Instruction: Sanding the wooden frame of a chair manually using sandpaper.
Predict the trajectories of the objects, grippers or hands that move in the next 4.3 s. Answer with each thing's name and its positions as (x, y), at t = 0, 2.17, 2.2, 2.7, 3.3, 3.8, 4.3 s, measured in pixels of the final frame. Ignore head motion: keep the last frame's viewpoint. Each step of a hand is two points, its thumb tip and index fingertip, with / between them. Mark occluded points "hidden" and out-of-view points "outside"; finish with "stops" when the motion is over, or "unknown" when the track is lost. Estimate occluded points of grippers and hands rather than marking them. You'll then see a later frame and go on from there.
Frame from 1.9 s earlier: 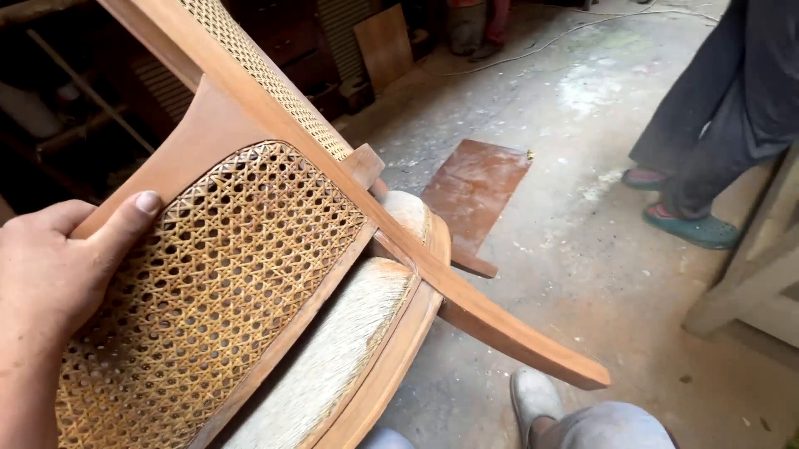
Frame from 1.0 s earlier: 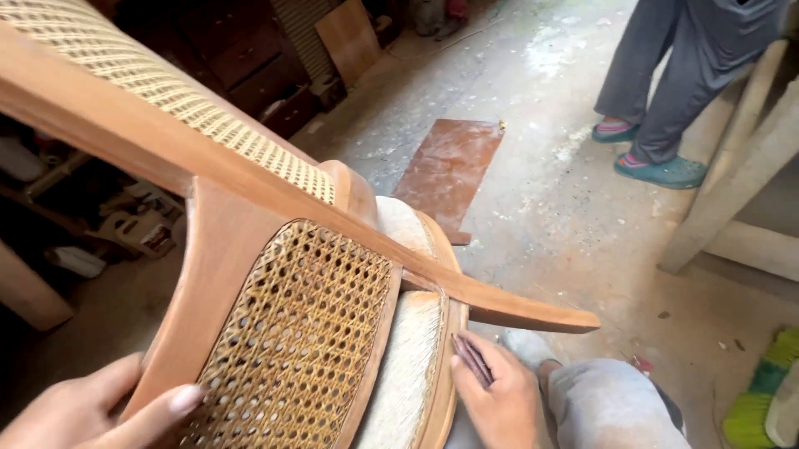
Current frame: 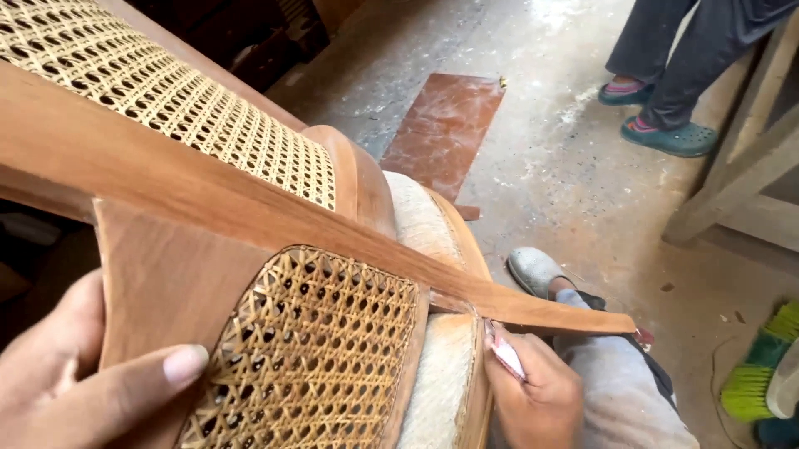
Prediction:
folded piece of sandpaper: (506, 354) (504, 363) (505, 348) (506, 386) (502, 384) (499, 343) (497, 405)
right hand: (476, 354)/(476, 322) (489, 353)/(484, 343) (489, 344)/(484, 336) (484, 377)/(482, 359) (486, 378)/(480, 353) (484, 337)/(477, 324) (487, 400)/(480, 363)

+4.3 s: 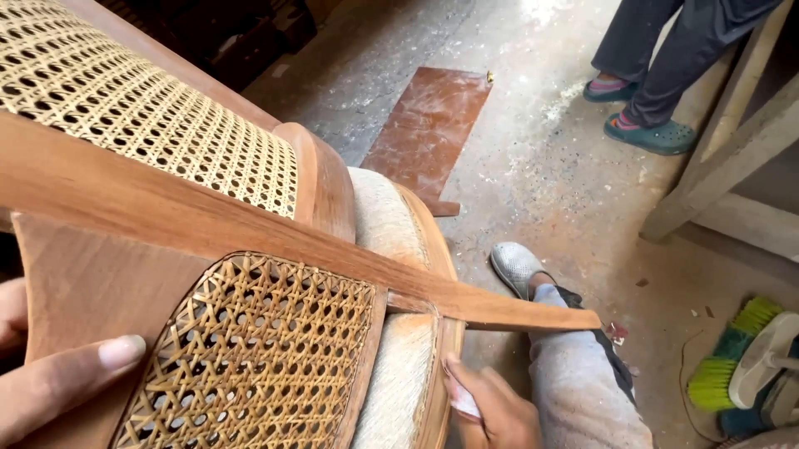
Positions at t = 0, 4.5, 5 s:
wooden armchair with woven cane panels: (267, 261) (124, 297) (167, 255)
left hand: (130, 349)/(136, 302) (158, 307)/(128, 325) (185, 289)/(136, 307)

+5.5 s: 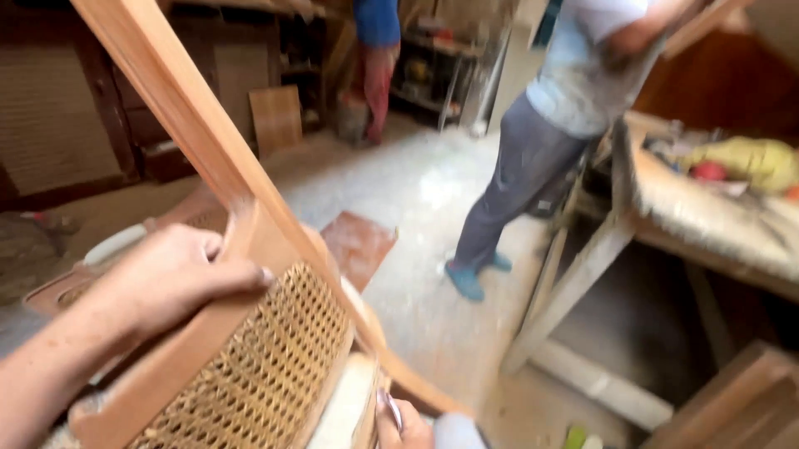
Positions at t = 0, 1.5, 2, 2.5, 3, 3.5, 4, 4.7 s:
wooden armchair with woven cane panels: (281, 281) (276, 295) (278, 296) stops
folded piece of sandpaper: (393, 410) (390, 421) (393, 400) (388, 423) (391, 416) (395, 405) (386, 442) outside
left hand: (267, 284)/(227, 299) (255, 281)/(197, 292) (256, 283)/(199, 302) (259, 282)/(181, 294) (258, 282)/(188, 301) (262, 280)/(192, 301) (258, 283)/(201, 301) (260, 282)/(193, 299)
right hand: (379, 399)/(374, 415) (376, 413)/(374, 428) (383, 395)/(378, 413) (377, 422)/(378, 417) (378, 412)/(378, 410) (385, 400)/(385, 412) (372, 429)/(369, 436) (368, 446)/(370, 428)

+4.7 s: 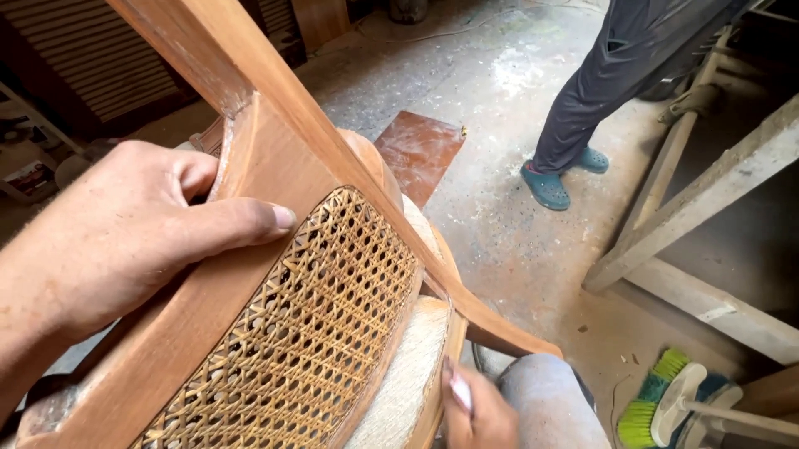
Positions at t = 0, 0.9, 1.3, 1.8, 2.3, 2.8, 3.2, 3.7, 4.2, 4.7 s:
folded piece of sandpaper: (459, 389) (464, 357) (465, 382) (478, 338) (479, 373) (481, 342) (474, 372) (477, 351) (465, 380) (471, 351)
left hand: (290, 220)/(202, 248) (290, 223)/(195, 244) (291, 221)/(203, 249) (293, 222)/(210, 251) (289, 219)/(224, 255) (290, 220)/(212, 248) (294, 224)/(229, 251) (294, 223)/(217, 253) (290, 215)/(245, 236) (294, 224)/(256, 247)
right hand: (442, 382)/(444, 361) (452, 354)/(450, 332) (448, 373)/(447, 356) (463, 326)/(456, 325) (463, 332)/(456, 348) (464, 324)/(455, 347) (455, 352)/(450, 361) (461, 335)/(460, 371) (453, 363)/(444, 366) (458, 340)/(456, 342)

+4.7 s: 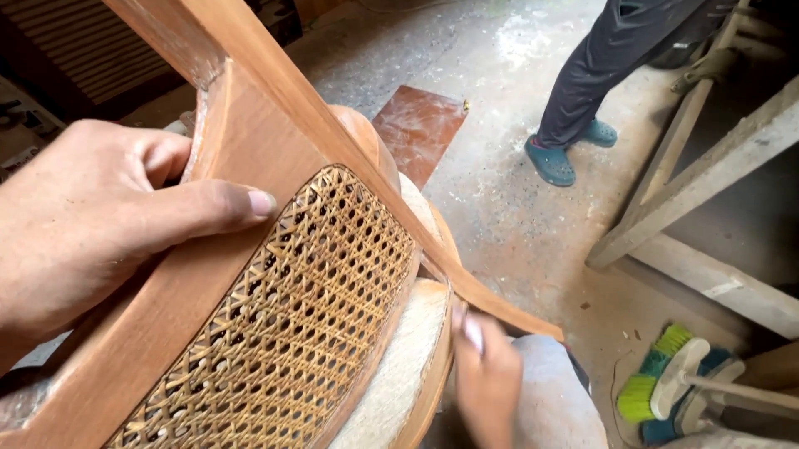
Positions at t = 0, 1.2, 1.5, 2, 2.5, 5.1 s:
wooden armchair with woven cane panels: (313, 216) (312, 218) (313, 216) (312, 215) (312, 221) (280, 200)
folded piece of sandpaper: (472, 332) (461, 367) (462, 359) (467, 330) (459, 366) (455, 362)
left hand: (279, 205)/(239, 231) (284, 198)/(229, 230) (276, 205)/(214, 235) (272, 211)/(236, 237) (278, 209)/(251, 229) (117, 241)/(143, 230)
right hand: (459, 321)/(456, 322) (445, 352)/(444, 349) (446, 348)/(443, 345) (454, 323)/(446, 332) (446, 354)/(439, 353) (444, 355)/(451, 341)

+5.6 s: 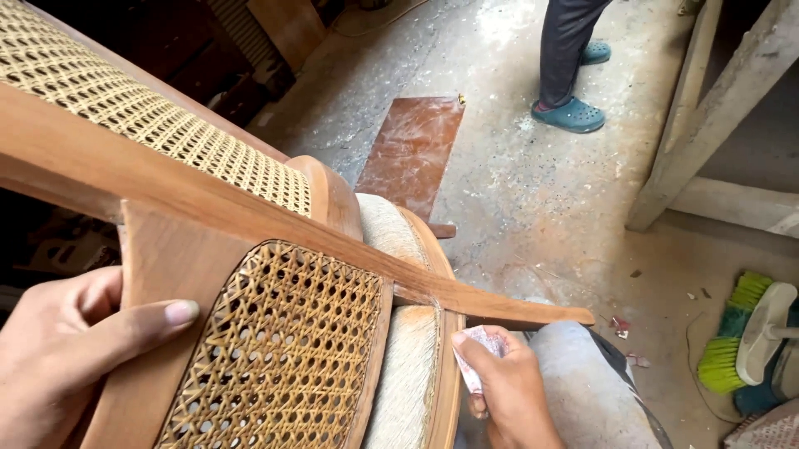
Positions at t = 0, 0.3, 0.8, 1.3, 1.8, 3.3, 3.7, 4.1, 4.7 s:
wooden armchair with woven cane panels: (282, 256) (281, 257) (272, 266) stops
folded piece of sandpaper: (476, 355) (472, 340) (469, 324) (470, 348) (468, 332) (468, 327) (467, 337) (469, 360) (470, 358)
left hand: (190, 309)/(204, 305) (201, 304)/(213, 303) (217, 300)/(195, 321) (222, 298)/(204, 321) (220, 297)/(186, 323) (224, 292)/(202, 322) (225, 294)/(178, 331) stops
right hand: (457, 335)/(467, 343) (455, 328)/(470, 345) (452, 316)/(462, 322) (454, 332)/(458, 335) (453, 321)/(459, 326) (457, 321)/(459, 324) (458, 324)/(465, 331) (457, 334)/(465, 341) (455, 332)/(460, 338)

